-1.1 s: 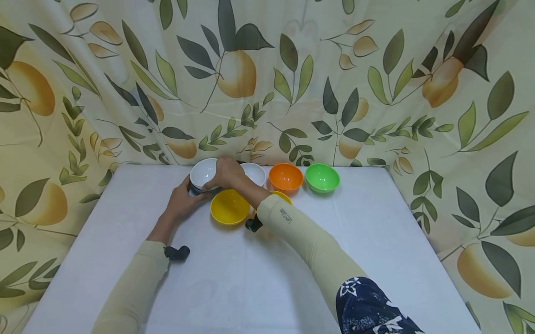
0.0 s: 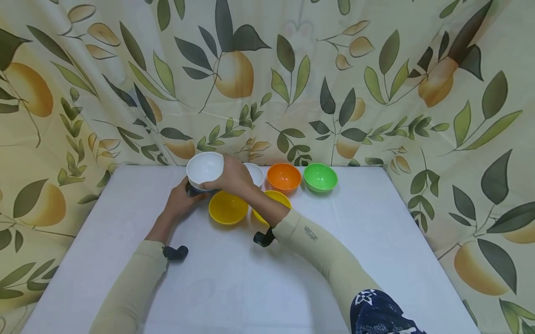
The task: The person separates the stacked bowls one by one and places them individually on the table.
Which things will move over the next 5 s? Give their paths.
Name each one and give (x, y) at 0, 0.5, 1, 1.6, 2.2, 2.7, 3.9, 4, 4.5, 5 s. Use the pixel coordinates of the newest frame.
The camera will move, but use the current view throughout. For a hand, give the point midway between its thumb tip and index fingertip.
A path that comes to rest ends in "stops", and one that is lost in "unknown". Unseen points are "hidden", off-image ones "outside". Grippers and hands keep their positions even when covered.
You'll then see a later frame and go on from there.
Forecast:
white plastic bowl: (206, 171) (216, 178) (238, 185) (273, 188) (309, 198) (312, 206) stops
right hand: (218, 171) (231, 180) (251, 186) (286, 191) (319, 201) (323, 210) (311, 195) (300, 191) (247, 179) (221, 168)

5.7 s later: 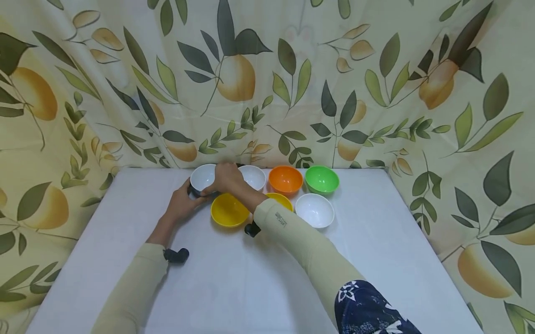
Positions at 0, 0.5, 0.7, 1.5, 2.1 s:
white plastic bowl: (205, 178) (204, 177) (204, 174) (246, 191) (346, 185)
right hand: (220, 185) (219, 183) (218, 180) (258, 193) (351, 189)

